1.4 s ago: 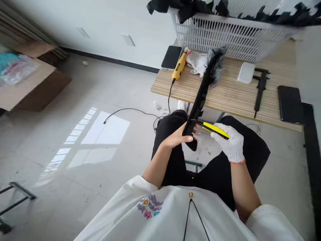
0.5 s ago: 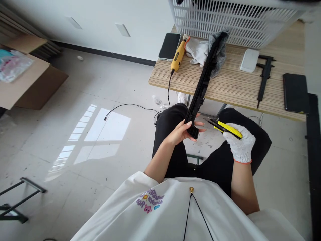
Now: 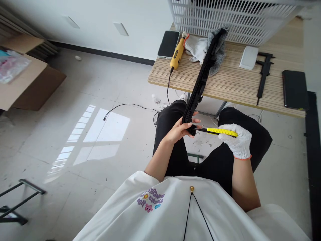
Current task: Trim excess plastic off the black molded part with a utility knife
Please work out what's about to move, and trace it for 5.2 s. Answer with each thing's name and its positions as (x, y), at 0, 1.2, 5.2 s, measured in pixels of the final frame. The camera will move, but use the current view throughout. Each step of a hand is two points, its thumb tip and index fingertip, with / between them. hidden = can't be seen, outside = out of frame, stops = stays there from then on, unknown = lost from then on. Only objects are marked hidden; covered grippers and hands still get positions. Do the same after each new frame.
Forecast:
long black molded plastic part: (200, 83) (204, 79) (208, 88)
yellow and black utility knife: (219, 131) (225, 126) hidden
left hand: (193, 124)/(197, 112) (199, 130)/(200, 115) (200, 107)/(206, 109)
right hand: (216, 135)/(219, 128) (224, 129)/(226, 123) unknown

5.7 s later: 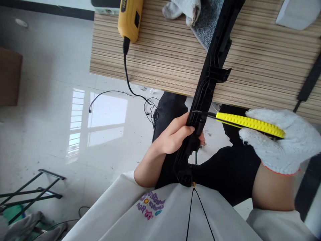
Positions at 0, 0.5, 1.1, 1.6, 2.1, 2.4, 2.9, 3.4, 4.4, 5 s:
long black molded plastic part: (206, 86) (208, 81) (204, 100) (199, 117) (222, 50) outside (235, 2) outside outside outside
yellow and black utility knife: hidden hidden (242, 103) (306, 85) hidden outside outside (287, 4) (311, 19) outside
left hand: (195, 129)/(197, 131) (196, 119)/(199, 130) (201, 117)/(204, 121) (207, 139)/(205, 134) unknown

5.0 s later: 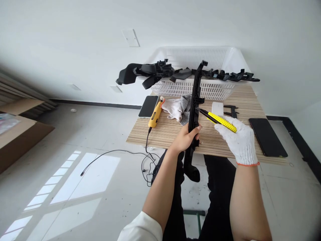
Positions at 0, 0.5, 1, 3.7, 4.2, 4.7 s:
long black molded plastic part: (194, 118) (193, 119) (194, 119) (193, 112) (192, 112) (192, 119)
yellow and black utility knife: (219, 120) (216, 121) (214, 121) (191, 124) (194, 124) (196, 124)
left hand: (203, 126)/(199, 128) (203, 126)/(199, 129) (203, 126)/(198, 130) (199, 130)/(199, 129) (202, 133)/(200, 127) (203, 132)/(198, 122)
right hand: (215, 125)/(218, 118) (213, 126)/(217, 119) (211, 125)/(215, 119) (193, 133)/(192, 112) (193, 134)/(199, 118) unknown

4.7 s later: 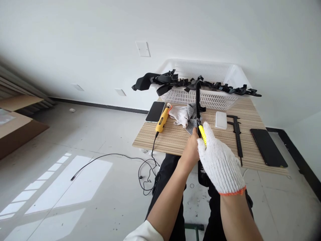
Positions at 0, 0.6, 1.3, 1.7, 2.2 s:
yellow and black utility knife: (204, 131) (207, 132) (209, 134) (212, 133) (219, 134)

